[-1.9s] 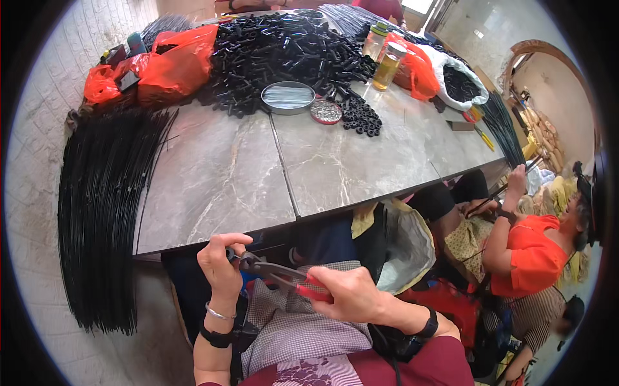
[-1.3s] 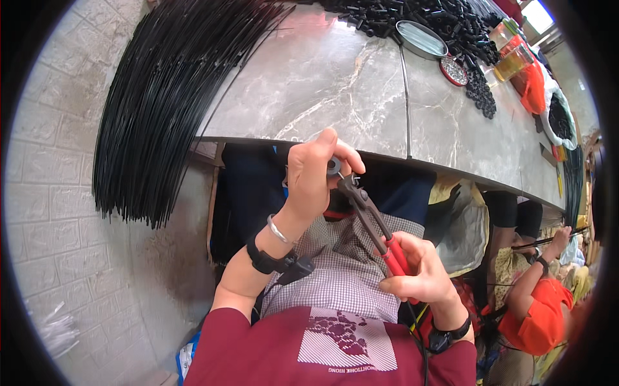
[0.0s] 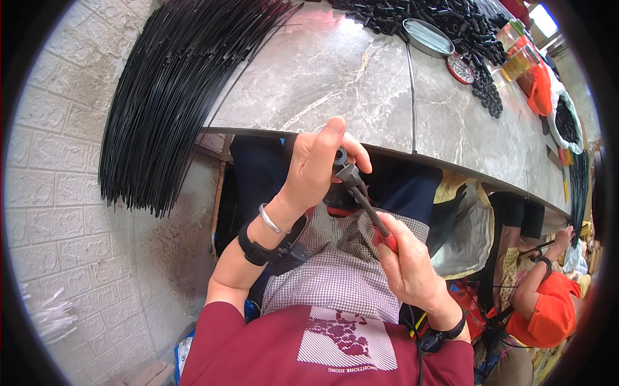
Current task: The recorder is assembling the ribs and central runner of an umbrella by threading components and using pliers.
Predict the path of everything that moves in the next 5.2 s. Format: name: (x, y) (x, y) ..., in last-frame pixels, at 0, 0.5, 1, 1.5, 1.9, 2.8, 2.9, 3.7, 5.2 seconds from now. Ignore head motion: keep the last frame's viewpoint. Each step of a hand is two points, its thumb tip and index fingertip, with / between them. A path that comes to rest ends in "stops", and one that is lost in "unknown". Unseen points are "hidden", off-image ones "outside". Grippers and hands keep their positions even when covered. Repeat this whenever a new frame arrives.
red-handled pliers: (370, 212) (371, 211) (374, 208) (375, 196) (379, 189) (450, 125) stops
black umbrella frame with shaft and cap: (339, 156) (338, 152) (344, 152) (345, 149) (343, 138) (364, 151) (359, 160) (366, 163) (384, 163)
left hand: (331, 118)/(362, 169) (333, 115)/(364, 159) (338, 115)/(372, 155) (340, 113)/(372, 153) (337, 101)/(369, 141) (367, 165)/(373, 156) (370, 175)/(375, 166) (376, 174)/(375, 164) (394, 179)/(397, 154)
right hand: (378, 249)/(380, 214) (379, 247)/(376, 225) (387, 237)/(373, 219) (382, 233)/(384, 205) (385, 223)/(389, 203) (462, 74)/(461, 69) (455, 72)/(455, 68) (493, 93)/(485, 92) (436, 176)/(436, 158)

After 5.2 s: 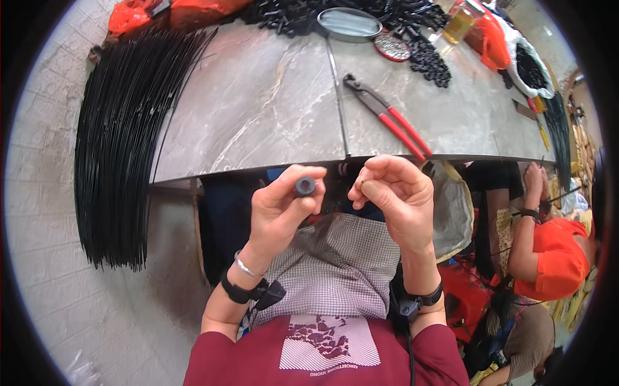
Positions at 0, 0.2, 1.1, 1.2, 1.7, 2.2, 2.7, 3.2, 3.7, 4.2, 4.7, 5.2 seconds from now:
red-handled pliers: (387, 114) (387, 114) (387, 114) (387, 114) (387, 114) (387, 114) (389, 106) (313, 251) (322, 261) (324, 261) (332, 253) (313, 234)
black umbrella frame with shaft and cap: (305, 186) (308, 180) (300, 191) (300, 193) (303, 203) (295, 206) (249, 195) (263, 192) (272, 213) (270, 208) (275, 206) (274, 189)
small silver rivet: hidden (321, 183) (312, 196) (311, 197) (314, 207) (307, 204) hidden hidden hidden hidden hidden hidden
left hand: (315, 203)/(322, 170) (313, 197)/(324, 163) (299, 205)/(316, 170) (297, 207)/(315, 171) (303, 219)/(321, 181) (280, 218)/(318, 183) (226, 174)/(278, 188) (241, 166)/(291, 184) (258, 184)/(298, 208) (257, 183)/(297, 203) (256, 180)/(303, 199) (251, 159)/(296, 175)
right hand: (368, 185)/(364, 164) (337, 187)/(340, 162) (321, 199)/(326, 176) (321, 202)/(327, 181) (323, 211)/(331, 190) (312, 212)/(316, 184) (400, 123)/(402, 110) (339, 274)/(319, 253) (353, 279)/(335, 281) (345, 273)/(327, 266) (351, 271)/(353, 280) (321, 269)/(322, 249)

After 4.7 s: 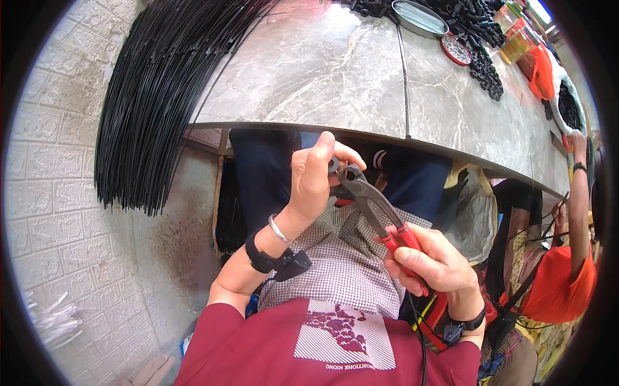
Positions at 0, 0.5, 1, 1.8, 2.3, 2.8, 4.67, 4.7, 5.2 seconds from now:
red-handled pliers: (385, 224) (365, 203) (460, 115) (465, 122) stops
black umbrella frame with shaft and cap: (333, 165) (335, 147) (357, 204) (444, 276) (274, 190) (257, 220) hidden hidden hidden
left hand: (320, 133)/(360, 166) (321, 110)/(358, 140) (337, 178)/(370, 184) (393, 275)/(421, 227) (269, 228)/(261, 201) (256, 256)/(249, 252) (178, 140)/(172, 139) (180, 133)/(175, 140) (224, 156)/(213, 144)
right hand: (398, 248)/(394, 259) (363, 242)/(366, 222) (454, 138)/(470, 119) (488, 291)/(475, 282) (396, 213)/(386, 190) (389, 211)/(384, 201) (379, 211)/(375, 200) (382, 211)/(378, 200) (289, 160)/(280, 160)

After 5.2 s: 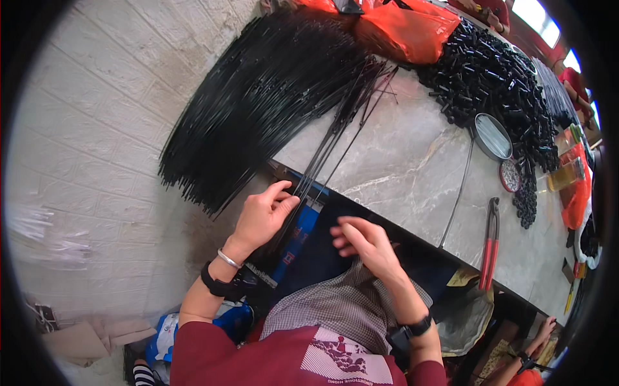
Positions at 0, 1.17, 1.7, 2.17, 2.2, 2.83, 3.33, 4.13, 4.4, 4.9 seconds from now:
small bunch of black umbrella ribs: (329, 145) (344, 174) (337, 164) (348, 163) (352, 163) (467, 175) (551, 295) hidden hidden (410, 189)
left hand: (296, 201)/(289, 184) (296, 194)/(301, 199) (279, 191)/(281, 175) (264, 180)/(267, 166) (271, 176)/(272, 161) (336, 87)/(334, 61) unknown
right hand: (346, 227)/(337, 221) (343, 215)/(342, 217) (328, 203)/(323, 196) (325, 198)/(315, 196) (327, 198)/(317, 195) (465, 212)/(438, 192) (525, 317)/(520, 306) (472, 321)/(462, 305) (448, 296)/(421, 280) (477, 290)/(461, 278)

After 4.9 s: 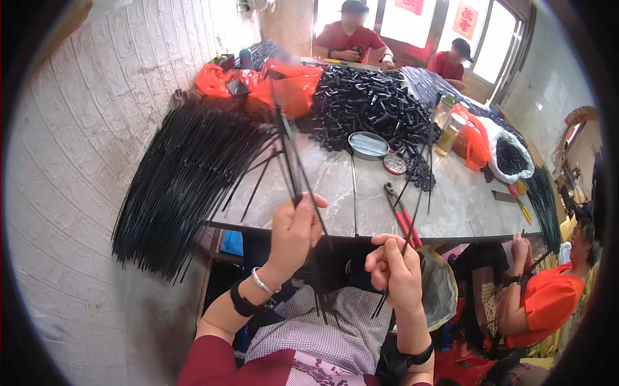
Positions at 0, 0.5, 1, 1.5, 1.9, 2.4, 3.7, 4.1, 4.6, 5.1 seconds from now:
small bunch of black umbrella ribs: (302, 193) (337, 180) (356, 182) (377, 182) (363, 182) (372, 190) (389, 182) (366, 184) (328, 230) (324, 227)
left hand: (305, 195)/(322, 204) (344, 196)/(343, 194) (365, 187)/(368, 184) (359, 199)/(338, 147) (372, 184)/(372, 166) (379, 184)/(386, 167) (380, 193)/(383, 178) (363, 170)/(370, 164) (326, 255)/(350, 229) (331, 254)/(335, 252)
right hand: (396, 238)/(378, 239) (378, 234)/(363, 233) (357, 248)/(351, 247) (387, 234)/(375, 239) (379, 254)/(369, 246) (381, 246)/(367, 243) (400, 233)/(385, 231) (365, 245)/(354, 239) (325, 260)/(318, 259) (318, 263)/(309, 259)

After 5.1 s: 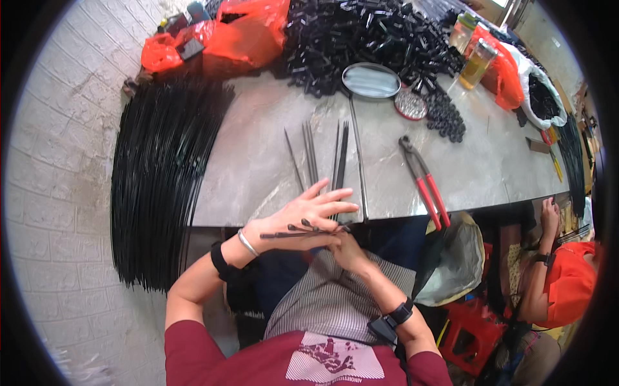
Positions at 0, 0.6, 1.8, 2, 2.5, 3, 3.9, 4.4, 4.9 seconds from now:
small bunch of black umbrella ribs: (324, 198) (330, 213) (330, 212) (331, 213) (328, 215) (329, 218) (330, 221) (328, 222) (322, 221)
thin silver wire: hidden hidden hidden hidden hidden (341, 117) (335, 121) (333, 122) (328, 121)
left hand: (334, 240)/(340, 235) (335, 238)/(346, 231) (326, 236)/(361, 226) (326, 234)/(359, 225) (327, 236)/(358, 227) (327, 237)/(356, 226) (327, 235)/(359, 226) (325, 236)/(358, 226) (324, 236)/(354, 227)
right hand: (324, 238)/(314, 234) (362, 185)/(364, 184) (332, 167)/(333, 153) (366, 110)/(364, 105) (380, 91)/(378, 89) (357, 113)/(354, 112) (351, 120)/(346, 118) stops

